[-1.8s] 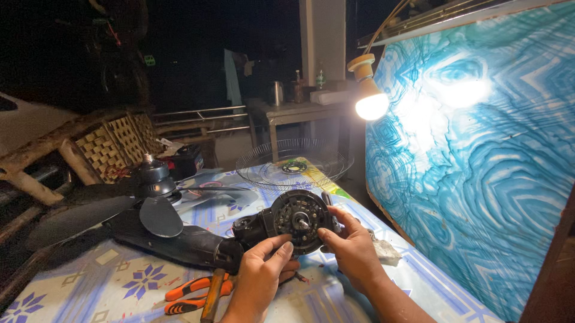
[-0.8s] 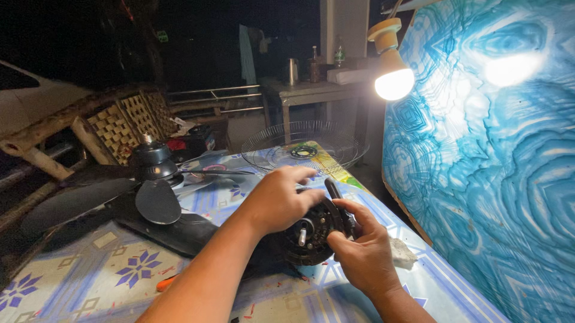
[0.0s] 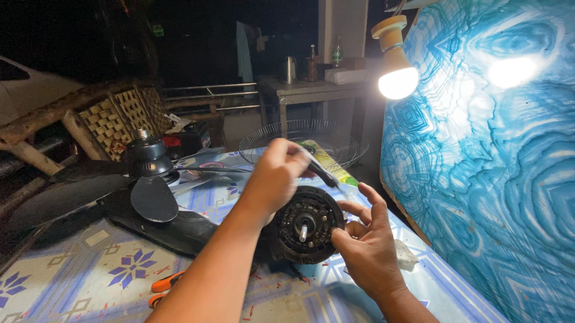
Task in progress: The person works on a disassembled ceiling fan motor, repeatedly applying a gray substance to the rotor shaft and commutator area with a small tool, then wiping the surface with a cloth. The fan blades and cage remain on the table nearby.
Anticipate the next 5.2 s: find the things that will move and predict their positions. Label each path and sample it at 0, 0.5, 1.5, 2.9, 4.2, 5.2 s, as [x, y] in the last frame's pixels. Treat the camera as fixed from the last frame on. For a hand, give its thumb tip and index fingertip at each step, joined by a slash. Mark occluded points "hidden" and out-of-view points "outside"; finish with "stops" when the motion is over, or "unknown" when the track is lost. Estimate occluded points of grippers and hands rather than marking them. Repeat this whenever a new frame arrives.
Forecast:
black fan motor with attached stand: [305, 225] [303, 215] [307, 219] stops
dark gray-handled screwdriver: [318, 169] [265, 196] [277, 204] [291, 196] [295, 192] [297, 195]
left hand: [306, 153]/[307, 152] [234, 186]/[244, 185] [258, 198]/[252, 201] [286, 194]/[275, 184] [298, 195]/[284, 181] [303, 203]/[292, 183]
right hand: [334, 230]/[358, 182] [338, 216]/[346, 194] [335, 211]/[324, 197] [335, 202]/[321, 200] stops

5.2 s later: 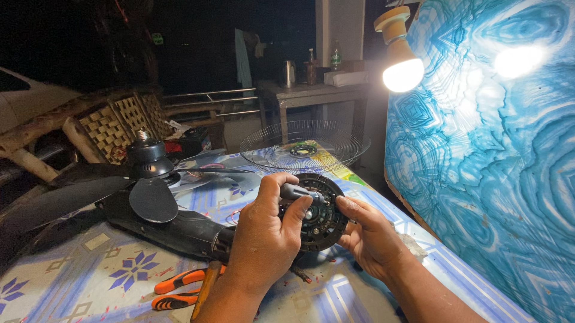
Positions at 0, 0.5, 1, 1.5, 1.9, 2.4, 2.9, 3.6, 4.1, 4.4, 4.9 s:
black fan motor with attached stand: [314, 215] [315, 216] [319, 218] [323, 224] [318, 217] [317, 216] [315, 218] [305, 213] [308, 220] [313, 223] [316, 227]
dark gray-handled screwdriver: [301, 193] [296, 189] [305, 194] [308, 200] [304, 202] [295, 202] [288, 200] [260, 199] [260, 194] [263, 195] [271, 194]
left hand: [308, 201]/[295, 180] [310, 190]/[299, 184] [323, 195]/[307, 185] [329, 204]/[309, 191] [316, 202]/[305, 191] [311, 197]/[299, 195] [312, 192]/[289, 185] [258, 183]/[252, 193] [243, 189]/[252, 193] [248, 189]/[256, 194] [255, 186]/[263, 191]
right hand: [344, 197]/[328, 200] [342, 200]/[326, 200] [339, 201]/[324, 199] [339, 203]/[325, 199] [337, 204]/[325, 199] [337, 205]/[332, 195] [336, 205]/[332, 197] [339, 203]/[331, 197] [341, 209]/[330, 196] [346, 213]/[331, 197] [340, 202]/[335, 195]

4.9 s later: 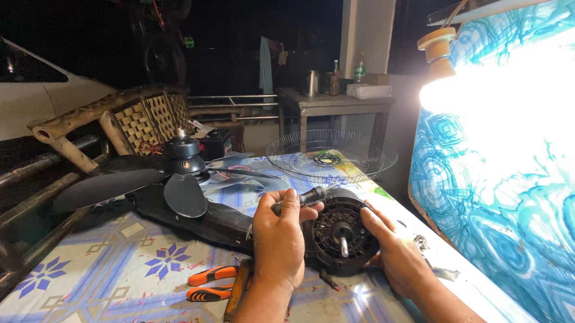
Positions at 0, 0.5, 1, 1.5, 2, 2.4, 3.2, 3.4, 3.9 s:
black fan motor with attached stand: [341, 233] [343, 231] [348, 229] [339, 222] [330, 218] [325, 219] [321, 215] [322, 209] [324, 210]
dark gray-handled screwdriver: [305, 198] [314, 199] [322, 199] [315, 197] [310, 197] [306, 197] [275, 200] [280, 208] [301, 216]
left hand: [291, 190]/[297, 194] [296, 192]/[303, 196] [310, 193]/[314, 197] [303, 193]/[307, 196] [298, 194]/[302, 194] [292, 191]/[295, 191] [274, 187]/[267, 190] [282, 192]/[275, 199] [309, 211]/[301, 208]
right hand: [367, 211]/[360, 204] [371, 210]/[354, 207] [370, 202]/[358, 208] [373, 210]/[360, 199] [376, 214]/[363, 208] [368, 216]/[357, 204] [349, 232]/[357, 204] [352, 224]/[354, 204] [352, 225]/[356, 205]

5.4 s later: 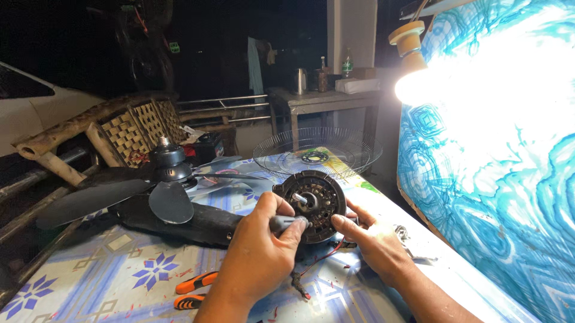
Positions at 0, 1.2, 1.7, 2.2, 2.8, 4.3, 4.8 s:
left hand: [302, 221]/[286, 213] [291, 207]/[281, 205] [298, 213]/[288, 200] [292, 212]/[283, 205] [293, 215]/[278, 193] [293, 211]/[277, 204] [292, 208]/[279, 206]

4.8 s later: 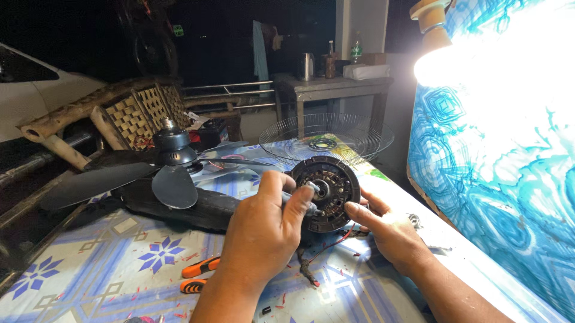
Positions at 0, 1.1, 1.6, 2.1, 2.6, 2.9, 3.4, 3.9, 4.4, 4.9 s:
left hand: [304, 192]/[290, 190] [304, 196]/[297, 171] [303, 198]/[292, 167] [307, 193]/[293, 176] [300, 194]/[283, 174] [323, 200]/[299, 186] [315, 200]/[294, 193] [310, 194]/[295, 192] [309, 196]/[292, 182] [308, 202]/[294, 181]

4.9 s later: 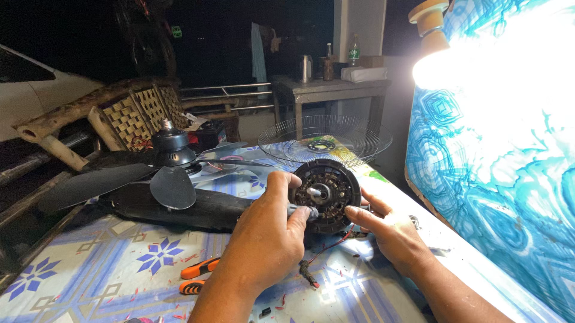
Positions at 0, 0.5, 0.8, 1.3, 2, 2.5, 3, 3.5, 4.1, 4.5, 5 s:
left hand: [308, 204]/[293, 183] [307, 200]/[293, 180] [304, 198]/[293, 180] [312, 204]/[295, 171] [304, 202]/[295, 203] [306, 203]/[297, 203] [303, 199]/[291, 204] [312, 200]/[298, 214] [305, 216]/[301, 190] [302, 204]/[293, 183] [320, 194]/[302, 184]

